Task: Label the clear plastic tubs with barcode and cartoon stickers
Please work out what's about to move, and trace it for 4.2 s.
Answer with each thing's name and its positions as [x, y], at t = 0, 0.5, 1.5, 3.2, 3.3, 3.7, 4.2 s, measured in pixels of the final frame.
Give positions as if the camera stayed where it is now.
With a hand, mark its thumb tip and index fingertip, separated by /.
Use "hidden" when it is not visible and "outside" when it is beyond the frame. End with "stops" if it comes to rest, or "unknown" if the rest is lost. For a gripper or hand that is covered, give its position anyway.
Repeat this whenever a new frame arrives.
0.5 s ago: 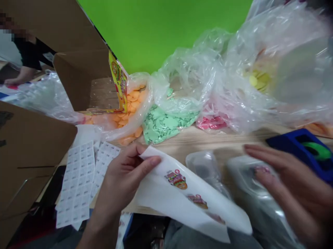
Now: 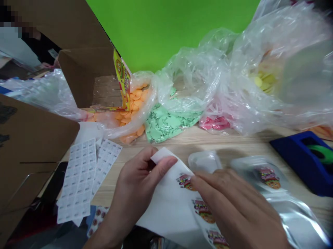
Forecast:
white cartoon sticker sheet: [180, 204] [163, 203] [178, 191] [145, 188] [151, 201] [167, 202] [178, 200]
clear plastic clamshell tub: [208, 167] [208, 167] [217, 182] [279, 193] stops
cartoon burger sticker: [187, 182] [210, 168] [208, 173] hidden [269, 171] stops
cartoon burger sticker: [203, 210] [161, 209] hidden [216, 160] [210, 165] [206, 165] [205, 169]
left hand: [173, 159]/[166, 169] [172, 183]/[175, 189] [195, 178]/[197, 183] [151, 156]/[149, 162] [162, 178]/[163, 181] [189, 194]/[185, 200] [194, 179]/[197, 182]
right hand: [205, 202]/[188, 184] [217, 159]/[216, 164] [214, 167]/[215, 156] [227, 157]/[228, 159] [218, 158]/[220, 164] [213, 162]/[210, 162] [212, 166]/[213, 158]

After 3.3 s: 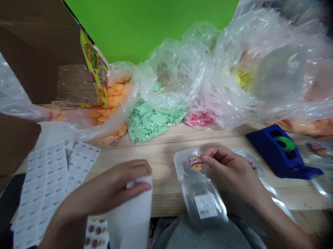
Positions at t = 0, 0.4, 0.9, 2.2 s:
white cartoon sticker sheet: [131, 213] [152, 209] [164, 203] hidden
clear plastic clamshell tub: [198, 185] [198, 185] [198, 185] [259, 198]
cartoon burger sticker: [196, 163] [192, 163] [191, 167] [254, 169]
left hand: [145, 183]/[146, 187] [175, 196]/[171, 203] [180, 179]/[184, 181] unknown
right hand: [203, 156]/[205, 161] [198, 160]/[196, 159] [197, 163]/[198, 155] [255, 176]/[248, 159]

